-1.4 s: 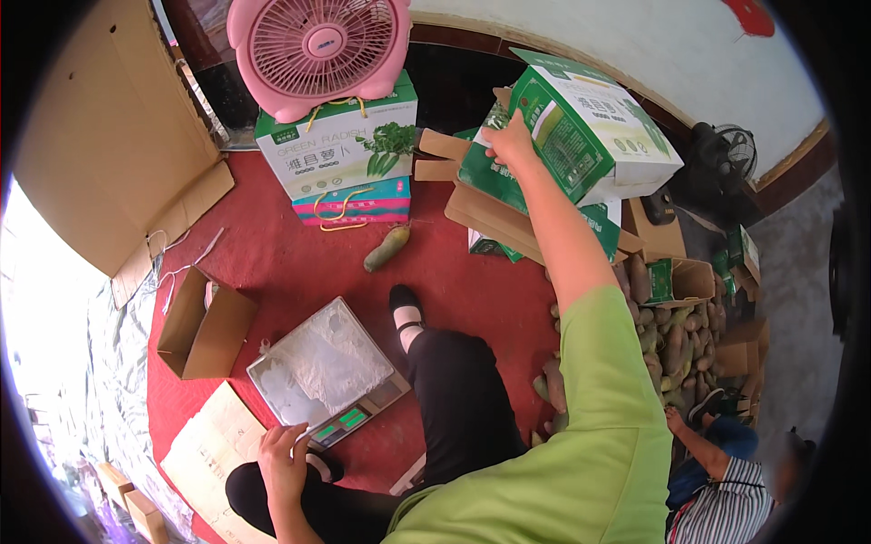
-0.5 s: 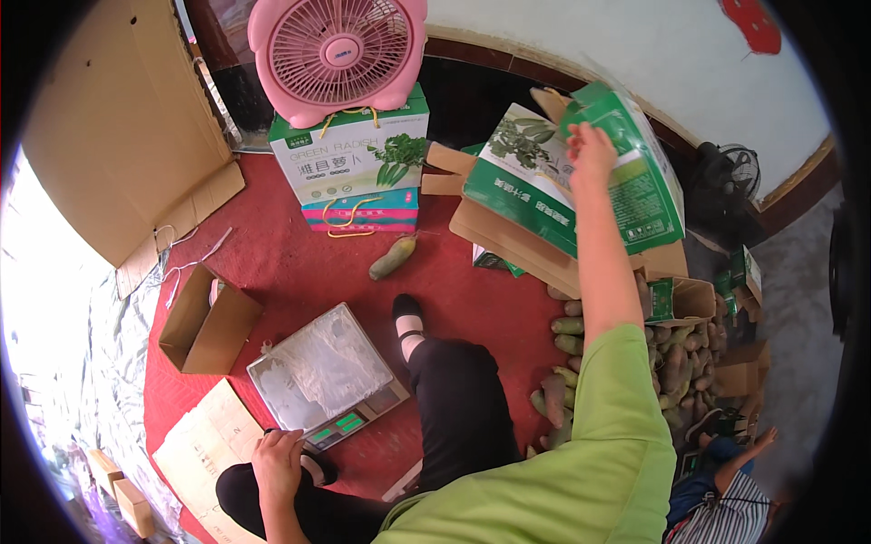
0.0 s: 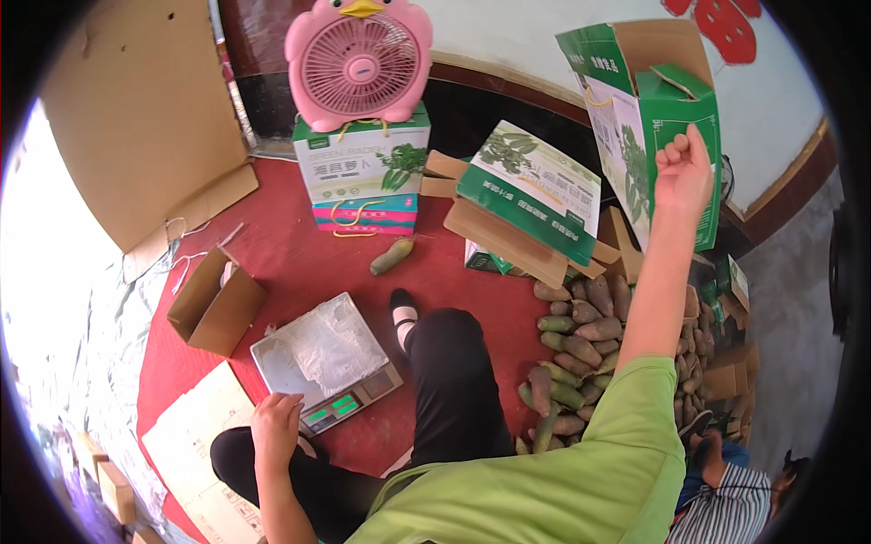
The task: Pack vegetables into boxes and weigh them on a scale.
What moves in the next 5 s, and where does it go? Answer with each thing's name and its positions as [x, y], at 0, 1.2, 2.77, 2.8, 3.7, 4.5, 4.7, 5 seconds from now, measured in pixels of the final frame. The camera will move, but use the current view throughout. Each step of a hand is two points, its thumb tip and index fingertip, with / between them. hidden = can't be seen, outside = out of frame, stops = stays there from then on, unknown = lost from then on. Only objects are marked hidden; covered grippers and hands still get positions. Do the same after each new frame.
green and white cardboard radish box: [646, 129] [259, 350] [295, 337] [294, 337] [287, 348] [275, 362] [277, 359] [293, 351]
long brown radish: [540, 390] hidden [542, 385] [543, 384] [440, 281] hidden hidden hidden
left hand: [300, 407]/[299, 400] [253, 421]/[252, 418] [256, 411]/[259, 391] [258, 410]/[261, 391] [272, 409]/[276, 395] [282, 422]/[279, 409] [283, 421]/[280, 407] [272, 415]/[276, 401]
right hand: [696, 129]/[690, 134] [355, 269]/[357, 284] [535, 408]/[556, 396] [536, 408]/[556, 396] [492, 283]/[485, 256] [299, 388]/[293, 374] [276, 380]/[260, 367] [428, 269]/[418, 253]

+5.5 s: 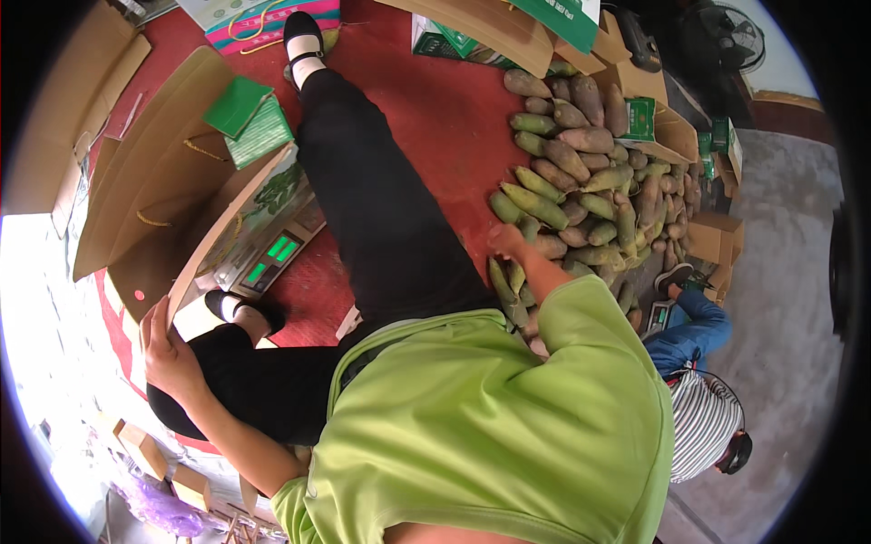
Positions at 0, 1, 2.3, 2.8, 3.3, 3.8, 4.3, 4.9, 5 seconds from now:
green and white cardboard radish box: [197, 197] [175, 225] [162, 242] [177, 229] [189, 214] [175, 221] [165, 236] [156, 257] [153, 256]
reddish-brown radish: hidden hidden [193, 189] [234, 188] stops
dark green radish: [501, 283] [501, 283] [501, 283] [501, 283] [501, 283] [503, 257] [406, 143] [70, 298] [99, 282]
left hand: [165, 323]/[161, 297] [176, 340]/[167, 316] [179, 336]/[172, 314] [170, 343]/[164, 313] [172, 342]/[165, 308] [171, 341]/[164, 313] [180, 339]/[172, 318] [193, 333]/[179, 313] [194, 333]/[179, 313]
right hand: [489, 244]/[488, 245] [438, 231]/[448, 216] [194, 212]/[165, 174] [280, 54]/[276, 35] [507, 189]/[516, 173] [516, 230]/[533, 213] [492, 131]/[498, 101] [160, 215]/[116, 202] [157, 241]/[127, 229]

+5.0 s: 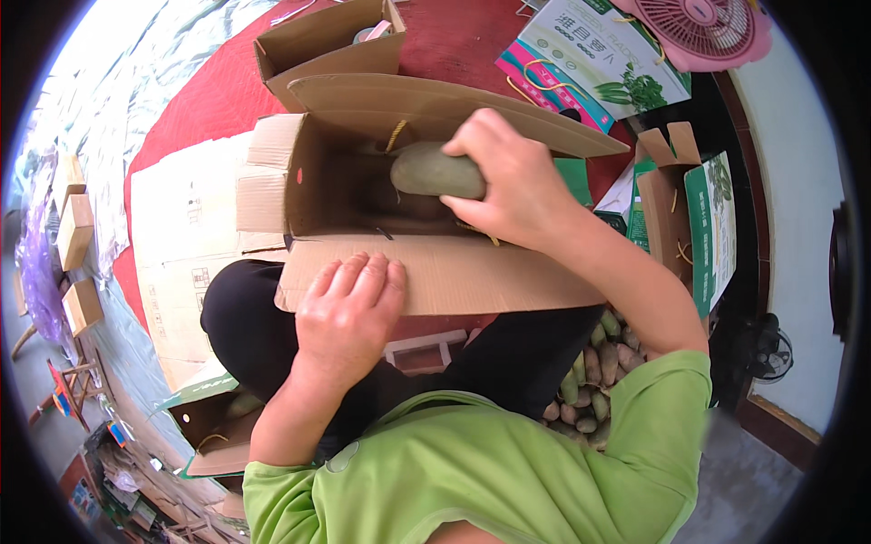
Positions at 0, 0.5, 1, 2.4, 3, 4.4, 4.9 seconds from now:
green and white cardboard radish box: [429, 193] [424, 191] [415, 187] [457, 184] [453, 182] [440, 179] [449, 194]
long brown radish: [401, 203] [401, 203] [384, 203] hidden hidden [406, 222] [406, 222]
dark green radish: [438, 171] [373, 167] [392, 168] stops
green radish: [553, 367] [553, 367] [553, 367] [553, 367] [544, 359] [675, 215] [473, 198]
left hand: [386, 293]/[393, 263] [391, 296]/[397, 264] [396, 302]/[397, 265] [346, 258]/[371, 234] [340, 265]/[361, 238] [377, 276]/[390, 257] [364, 271]/[382, 256]
right hand: [455, 196]/[458, 153] [422, 203]/[423, 192] [410, 221]/[414, 198] [571, 319]/[576, 310] [536, 366]/[554, 346] [713, 272]/[740, 243] [609, 225]/[615, 203]

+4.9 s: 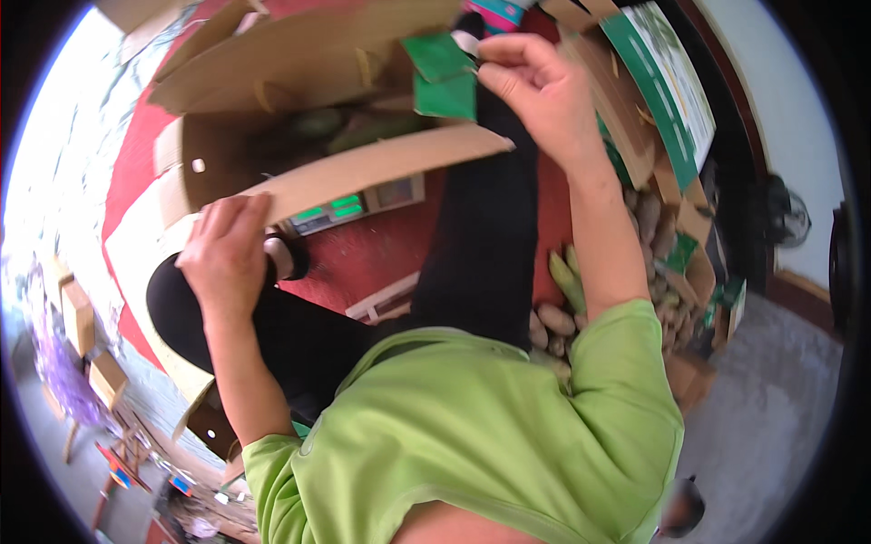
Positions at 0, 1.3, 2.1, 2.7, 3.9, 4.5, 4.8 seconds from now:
tapered green-brown radish: hidden hidden [631, 86] [286, 126] stops
left hand: [254, 221]/[262, 200] [248, 224]/[249, 201] [264, 228]/[268, 205] [269, 224]/[272, 203] [237, 196]/[222, 164] [261, 203]/[230, 162] [262, 203]/[232, 162]
right hand: [485, 75]/[485, 53] [503, 317]/[517, 312] [635, 107]/[675, 57] [318, 100]/[312, 68] [542, 289]/[546, 285] [541, 278]/[549, 250] [542, 269]/[545, 258]

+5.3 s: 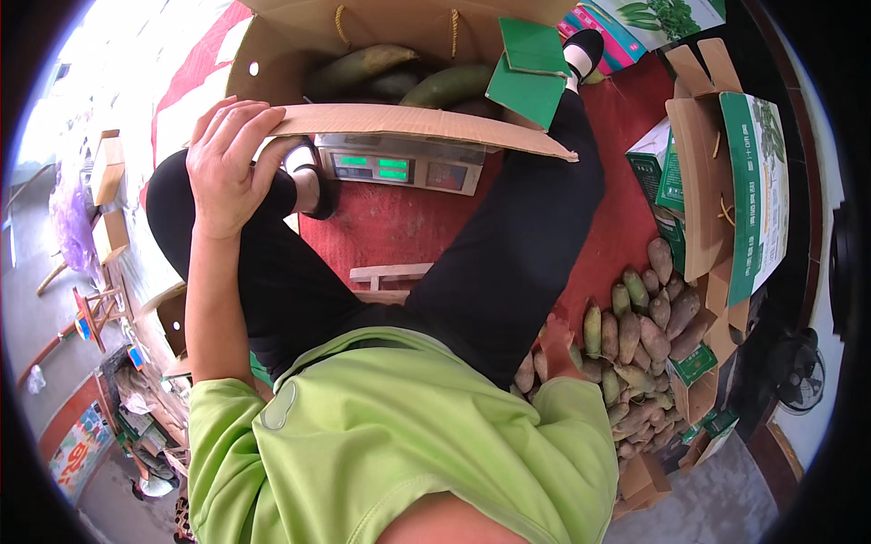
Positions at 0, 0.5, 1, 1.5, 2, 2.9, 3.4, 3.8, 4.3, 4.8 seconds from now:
green and white cardboard radish box: [395, 75] [387, 78] [374, 72] [376, 65] [368, 77] [381, 82] [396, 84] stops
light green radish: hidden [570, 339] [650, 252] outside hidden hidden hidden hidden hidden hidden
left hand: [292, 134]/[280, 108] [291, 129]/[281, 108] [300, 137]/[290, 114] [299, 138]/[292, 115] [290, 133]/[281, 105] [282, 123]/[278, 92] [286, 123]/[276, 94] [284, 116]/[287, 84] [241, 108]/[247, 85] [235, 102]/[238, 79]
right hand: [543, 334]/[549, 322] [575, 321]/[587, 313] [678, 271]/[695, 264] outside [610, 41]/[610, 31] [528, 298]/[524, 292] [499, 276]/[496, 273] [497, 300]/[495, 298] [507, 329]/[509, 324] [523, 347]/[527, 353]

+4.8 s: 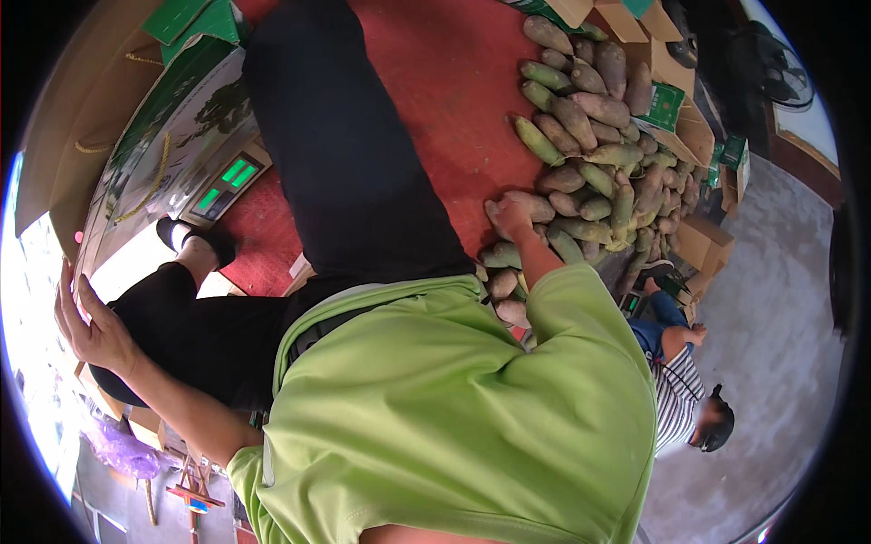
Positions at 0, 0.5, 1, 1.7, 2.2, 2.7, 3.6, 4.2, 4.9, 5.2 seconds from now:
short pinkish-brown radish: [498, 218] hidden hidden hidden [471, 27] [60, 115] [124, 113] [124, 113] hidden hidden
left hand: [77, 276]/[66, 262] [93, 261]/[74, 249] [102, 265]/[79, 253] [102, 258]/[78, 246] [126, 275]/[105, 272] [123, 272]/[100, 270] [106, 277]/[78, 270] [97, 277]/[72, 272] [73, 303]/[59, 291] [98, 271]/[68, 249]
right hand: [489, 207]/[499, 208] [484, 209]/[492, 202] [480, 218]/[486, 213] [495, 197]/[501, 189] [492, 32]/[515, 6] unknown

